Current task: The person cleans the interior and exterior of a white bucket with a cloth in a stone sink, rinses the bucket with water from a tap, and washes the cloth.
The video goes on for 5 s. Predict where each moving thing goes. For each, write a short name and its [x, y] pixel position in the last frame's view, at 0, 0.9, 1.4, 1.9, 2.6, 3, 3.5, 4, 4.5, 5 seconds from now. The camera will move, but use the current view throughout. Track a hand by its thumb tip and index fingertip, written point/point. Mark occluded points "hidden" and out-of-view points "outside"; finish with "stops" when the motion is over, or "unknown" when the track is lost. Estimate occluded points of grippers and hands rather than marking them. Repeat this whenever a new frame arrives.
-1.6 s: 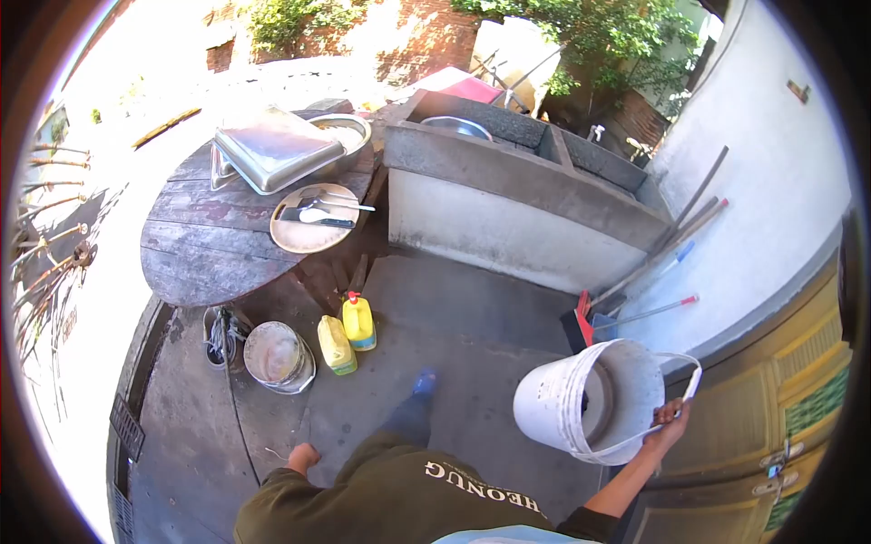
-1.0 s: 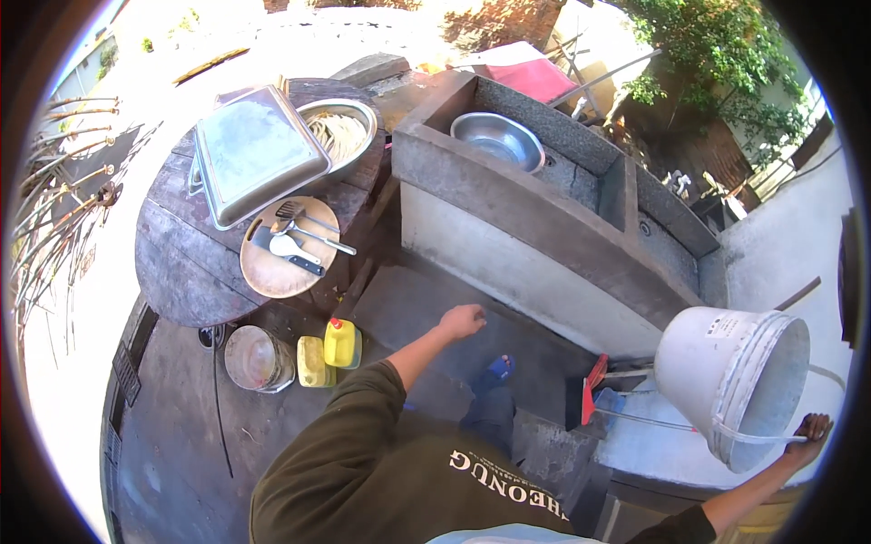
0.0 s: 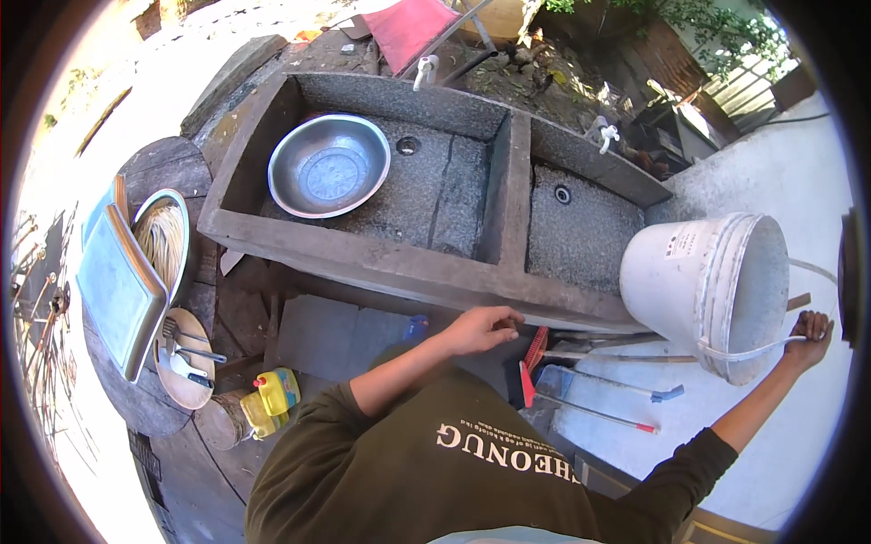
white plastic bucket: [705, 290] [654, 223] [648, 223] [649, 219] [637, 188] [628, 173] [630, 169] [628, 168] [626, 169] [628, 159]
dark blue cloth: hidden [666, 219] [661, 228] [647, 224] [647, 224] [647, 224] [647, 224] [647, 224] [647, 224] [628, 183]
left hand: [512, 336]/[520, 320] [532, 261]/[532, 256] [625, 238]/[641, 212] [619, 231]/[632, 218] [605, 195]/[604, 187] [577, 183]/[583, 187] [604, 145]/[602, 137] [572, 135]/[578, 145] [585, 165]/[586, 167] [617, 230]/[622, 219]
right hand: [828, 314]/[820, 330] [716, 235]/[707, 243] [696, 267]/[690, 270] [676, 271]/[672, 269] [679, 183]/[680, 183] [640, 163]/[650, 149] [636, 154]/[641, 143] [632, 151]/[637, 140] [638, 156]/[643, 144] [641, 168]/[642, 153]

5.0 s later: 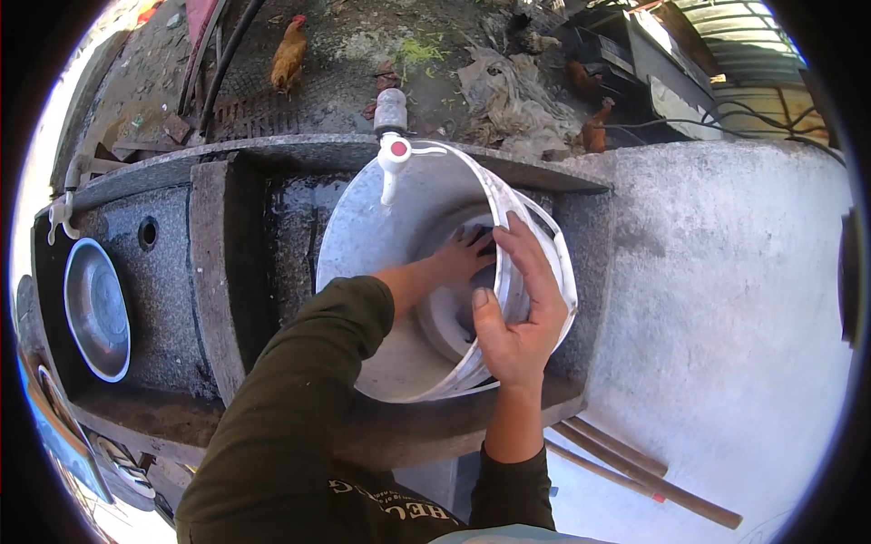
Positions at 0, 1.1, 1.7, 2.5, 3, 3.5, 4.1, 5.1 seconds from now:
white plastic bucket: [442, 272] [434, 288] [441, 276] [457, 270] [464, 295] [476, 286] [471, 291] [449, 311]
dark blue cloth: [482, 256] [435, 251] [375, 298] [419, 303] hidden hidden hidden [400, 289]
left hand: [482, 285]/[498, 256] [427, 250]/[442, 241] [379, 315]/[379, 296] [432, 332]/[441, 307] [423, 266]/[428, 259] [445, 332]/[450, 310] [440, 322]/[446, 304] [407, 300]/[418, 288]
right hand: [482, 298]/[500, 241] [475, 329]/[484, 289] [436, 303]/[444, 269] [422, 315]/[428, 289] [420, 355]/[426, 335] [425, 323]/[433, 297] [423, 379]/[450, 374] [439, 326]/[488, 278]

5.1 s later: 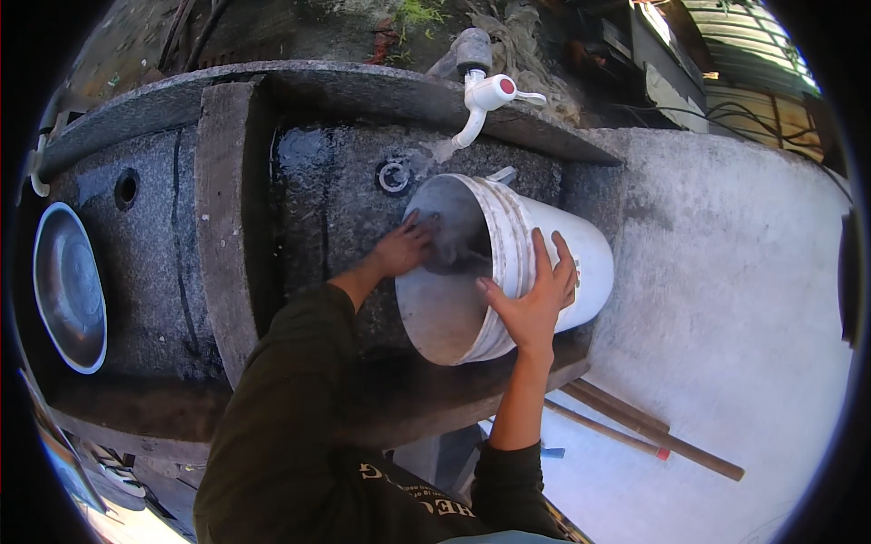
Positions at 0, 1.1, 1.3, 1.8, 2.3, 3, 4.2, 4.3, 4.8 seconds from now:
white plastic bucket: [501, 268] [515, 258] [517, 255] [494, 276] [512, 240] [528, 221] [530, 233] [537, 236] [504, 249]
dark blue cloth: [438, 245] [469, 244] [465, 240] [457, 231] [448, 221] [453, 174] [463, 184] [460, 202] [437, 323]
left hand: [422, 259]/[433, 247] [465, 266]/[474, 255] [465, 225]/[474, 215] [421, 270]/[434, 261] [441, 241]/[457, 233] [438, 193]/[453, 182] [463, 189]/[446, 171] [460, 193]/[446, 169] [439, 269]/[435, 256]
right hand: [488, 284]/[542, 236] [490, 214]/[513, 188] [471, 199]/[493, 177] [484, 319]/[545, 232] [488, 287]/[525, 219] [484, 255]/[534, 198] [456, 312]/[535, 291] [477, 310]/[543, 295] [466, 314]/[500, 227]

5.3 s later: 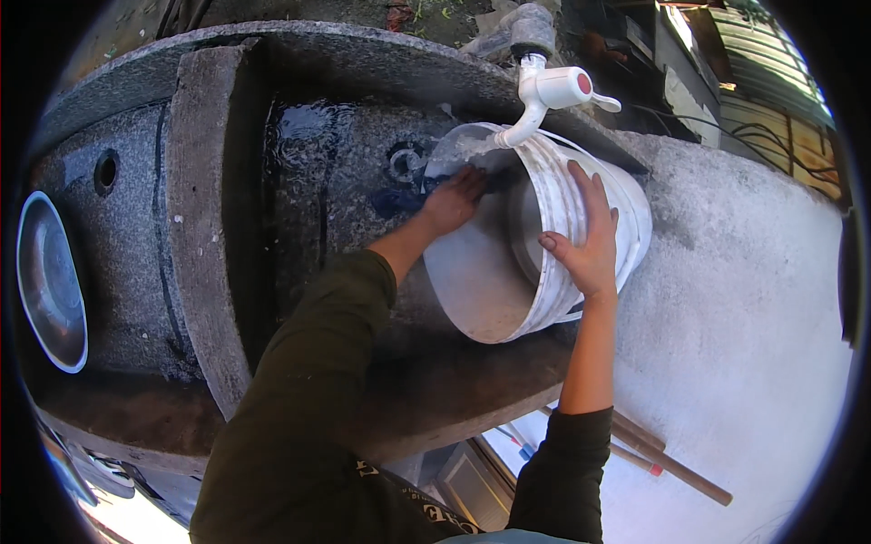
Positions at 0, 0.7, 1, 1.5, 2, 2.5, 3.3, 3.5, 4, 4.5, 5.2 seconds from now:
white plastic bucket: [531, 231] [544, 221] [543, 240] [505, 265] [531, 245] [547, 246] [570, 248] [561, 253] [521, 277] [503, 257] [500, 242]
dark blue cloth: [406, 199] [446, 247] [401, 173] [392, 225] [438, 210] [448, 213] [467, 217] [473, 177] [439, 223] [421, 253] [435, 261]
left hand: [477, 213]/[483, 199] [511, 251]/[516, 233] [465, 211]/[475, 200] [430, 242]/[438, 220] [435, 243]/[447, 231] [517, 328]/[526, 313] [480, 172]/[482, 183] [474, 121]/[486, 115] [463, 202]/[468, 184] [467, 281]/[476, 269] [502, 280]/[504, 271]
right hand: [535, 243]/[574, 170] [527, 194]/[561, 144] [499, 184]/[535, 145] [478, 380]/[550, 304] [498, 271]/[574, 213] [501, 219]/[549, 166] [620, 228]/[640, 203] [612, 237]/[636, 212] [559, 175]/[565, 161] [547, 286]/[584, 215] [575, 242]/[580, 202]

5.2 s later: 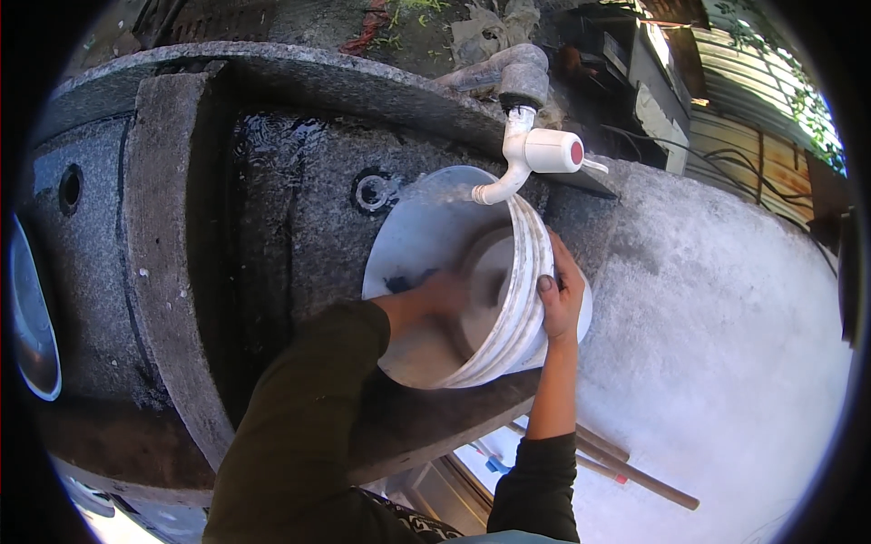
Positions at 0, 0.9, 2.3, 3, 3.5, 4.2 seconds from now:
white plastic bucket: [472, 279] [496, 300] [470, 345] [480, 297] [546, 306] [548, 278]
dark blue cloth: [401, 283] [416, 296] [395, 317] [373, 304] [389, 261] hidden
left hand: [468, 303]/[470, 295] [459, 315]/[467, 297] [461, 317]/[471, 306] [372, 262]/[366, 274] [397, 245]/[399, 241] [404, 186]/[394, 181]
right hand: [547, 284]/[553, 240] [510, 277]/[526, 233] [480, 282]/[481, 263] [399, 445]/[491, 411] [466, 315]/[554, 301] [402, 182]/[384, 168]

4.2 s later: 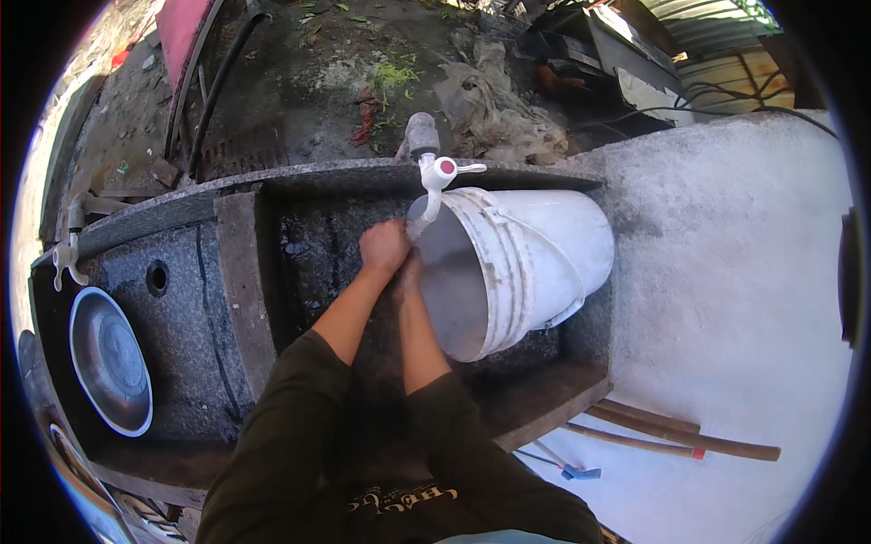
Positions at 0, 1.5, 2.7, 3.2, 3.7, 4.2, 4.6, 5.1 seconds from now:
dark blue cloth: hidden hidden hidden hidden hidden [470, 226] [426, 266] [393, 253]
left hand: [413, 237]/[407, 235] [447, 210]/[440, 191] [444, 235]/[437, 218] [464, 212]/[450, 211] [463, 233]/[449, 235] [470, 230]/[456, 217] [381, 191]/[420, 188] [386, 207]/[407, 220]
right hand: [415, 235]/[400, 228] [444, 205]/[427, 202] [452, 224]/[436, 218] [464, 229]/[448, 214] [457, 235]/[438, 218] [473, 223]/[450, 214] [432, 259]/[433, 249] [392, 253]/[401, 248]

